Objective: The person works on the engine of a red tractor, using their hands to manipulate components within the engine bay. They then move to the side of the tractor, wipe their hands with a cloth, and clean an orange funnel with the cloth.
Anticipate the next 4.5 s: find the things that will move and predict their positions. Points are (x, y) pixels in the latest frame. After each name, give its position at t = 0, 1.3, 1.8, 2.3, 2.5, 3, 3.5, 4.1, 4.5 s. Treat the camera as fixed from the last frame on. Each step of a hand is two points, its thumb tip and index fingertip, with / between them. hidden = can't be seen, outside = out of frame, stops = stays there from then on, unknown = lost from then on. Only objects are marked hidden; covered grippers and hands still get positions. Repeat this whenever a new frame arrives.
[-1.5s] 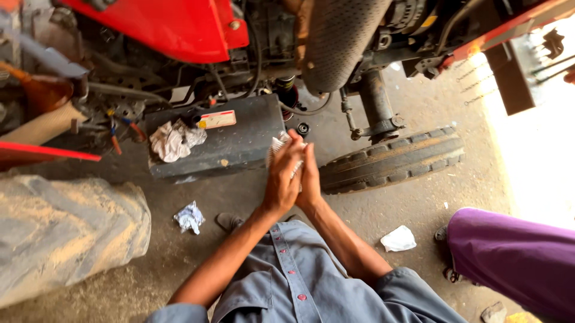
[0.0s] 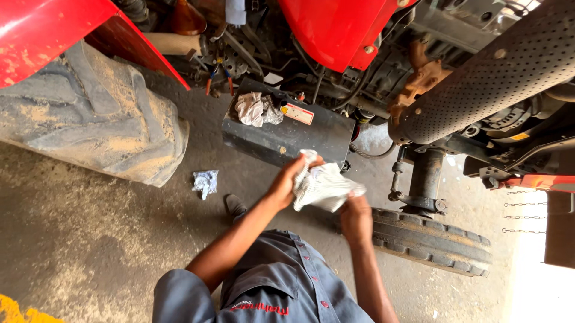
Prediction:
white striped cloth: (321, 186) (209, 110) (162, 97) (167, 88) (165, 85) (173, 51) (227, 86) (269, 130) (259, 139)
orange plastic funnel: (187, 18) (187, 18) (187, 18) (187, 18) (182, 3) (248, 51) (274, 114) (322, 180) (295, 172)
left hand: (302, 157)/(318, 159) (201, 107)/(213, 108) (141, 87)/(162, 81) (141, 78)/(169, 75) (137, 79)/(159, 76) (154, 43)/(172, 51) (228, 85)/(239, 88) (272, 132)/(271, 128) (293, 121)/(299, 124)
right hand: (351, 192)/(344, 189) (212, 130)/(206, 121) (202, 60)/(190, 56) outside outside (244, 15)/(239, 9) (288, 89)/(285, 82) (337, 152)/(334, 143) (318, 133)/(316, 136)

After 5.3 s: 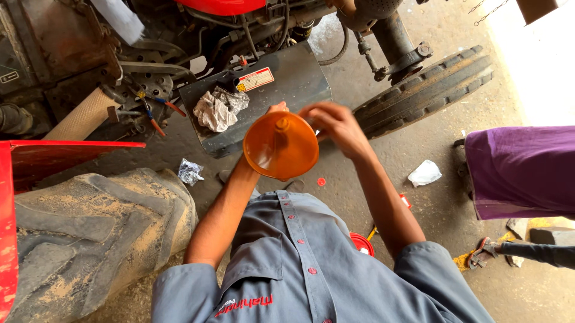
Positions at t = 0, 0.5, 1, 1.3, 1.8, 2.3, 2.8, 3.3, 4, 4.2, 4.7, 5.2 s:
white striped cloth: hidden hidden (275, 154) (278, 151) (269, 148) (283, 153) (298, 159) (315, 166) (318, 159) (325, 162) (299, 192) (290, 177)
orange plastic funnel: (280, 144) (298, 136) (306, 141) (309, 140) (301, 132) (280, 128) (286, 135) (291, 125) (270, 117) (290, 122) (313, 137) (297, 130)
left hand: (276, 117)/(283, 109) (278, 109)/(282, 117) (285, 107)/(286, 116) (289, 104)/(288, 114) (275, 97)/(277, 105) (257, 103)/(260, 110) (269, 114)/(277, 114) (268, 106)/(281, 99) (242, 99)/(255, 91) (250, 97)/(257, 103) (264, 103)/(269, 105) (256, 90)/(269, 86)
right hand: (320, 114)/(309, 113) (316, 148)/(304, 124) (292, 159)/(285, 138) (290, 165)/(291, 134) (303, 141)/(294, 131) (336, 125)/(326, 115) (350, 136)/(353, 131) (321, 147)/(316, 138) (344, 165)/(340, 163) (327, 152)/(321, 149) (285, 162)/(286, 150) (280, 145)/(276, 125)

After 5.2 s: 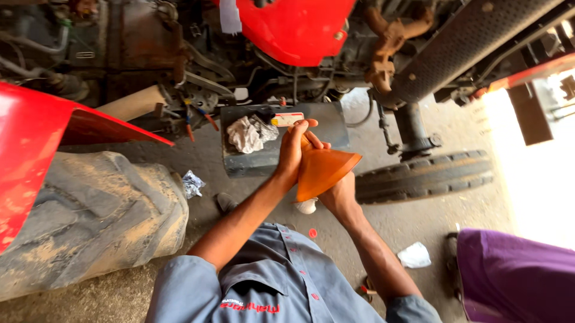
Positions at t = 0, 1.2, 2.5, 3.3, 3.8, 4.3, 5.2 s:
white striped cloth: (307, 205) (331, 191) (338, 165) (328, 203) (335, 203) (338, 195) (358, 171)
orange plastic funnel: (322, 169) (317, 191) (311, 156) (321, 176) (316, 157) (269, 127) (310, 169)
left hand: (303, 123)/(314, 123) (346, 163)/(343, 128) (327, 195)/(335, 181) (302, 197)/(335, 196) (328, 198)/(328, 172) (296, 156)/(299, 154) (316, 196)/(306, 166)
right hand: (307, 175)/(310, 157) (322, 163)/(327, 147) (333, 148)/(328, 136) (335, 176)/(326, 175) (337, 189)/(331, 176) (357, 187)/(343, 174) (340, 170)/(337, 158)

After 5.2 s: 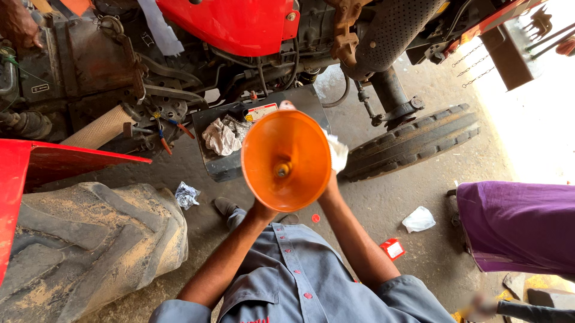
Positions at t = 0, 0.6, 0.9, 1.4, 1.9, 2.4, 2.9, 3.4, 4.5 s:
white striped cloth: (336, 153) (305, 159) (332, 146) (347, 145) (311, 177) (271, 212) (329, 172) (340, 165) (331, 184)
orange plastic funnel: (286, 161) (273, 129) (278, 129) (317, 168) (313, 163) (297, 174) (300, 164) (305, 165) (308, 163)
left hand: (296, 186)/(281, 159) (292, 154)/(295, 146) (289, 160)/(290, 154) (302, 168)/(302, 155) (285, 150)/(291, 142) (286, 133)/(294, 110) (273, 116)/(283, 109) (276, 123)/(284, 121) (267, 134)/(280, 122)
right hand: (317, 155)/(313, 144) (330, 146)/(307, 141) (345, 135)/(335, 133) (316, 183)/(308, 176) (300, 183)/(297, 173) (289, 171)/(290, 150) (279, 194)/(283, 156) (292, 172)/(289, 160) (304, 163)/(302, 145)

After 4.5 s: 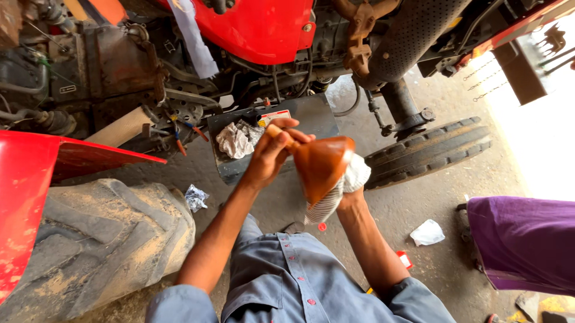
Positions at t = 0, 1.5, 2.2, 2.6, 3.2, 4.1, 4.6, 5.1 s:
white striped cloth: (341, 187) (220, 273) (233, 276) (251, 290) (244, 273) (258, 277) (242, 292) (224, 236)
orange plastic funnel: (320, 163) (215, 237) (225, 258) (229, 274) (227, 247) (237, 247) (233, 258) (209, 221)
left hand: (282, 134)/(295, 124) (173, 220)/(185, 215) (175, 230)/(187, 222) (178, 238)/(198, 239) (187, 223)/(201, 218) (212, 221)/(226, 220) (210, 226)/(230, 219) (182, 199)/(200, 198)
right hand: (315, 164)/(314, 148) (217, 261)/(209, 246) (234, 250)/(229, 233) (244, 242)/(234, 229) (229, 250)/(223, 240) (233, 259)/(224, 244) (226, 260)/(221, 246) (225, 262)/(218, 258)

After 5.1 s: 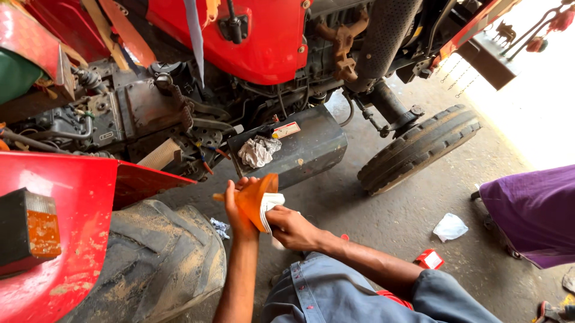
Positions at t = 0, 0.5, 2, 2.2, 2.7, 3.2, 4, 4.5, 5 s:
white striped cloth: (270, 208) hidden (411, 190) (409, 184) (374, 158) (362, 165) (350, 165) (349, 194) (377, 259)
orange plastic funnel: (254, 201) (287, 210) (416, 155) (417, 152) (391, 129) (386, 133) (372, 138) (379, 166) (398, 223)
left hand: (230, 185)/(245, 182) (254, 192)/(262, 174) (406, 134)/(413, 122) (411, 130)/(418, 118) (389, 108)/(402, 100) (387, 111)/(401, 104) (375, 117)/(389, 111) (380, 143)/(394, 138) (391, 199)/(401, 189)
right hand: (275, 231)/(268, 226) (274, 211)/(268, 199) (427, 152)/(417, 145) (413, 153)/(409, 148) (396, 132)/(391, 126) (371, 148)/(374, 140) (360, 148)/(362, 140) (369, 171)/(367, 166) (382, 228)/(379, 219)

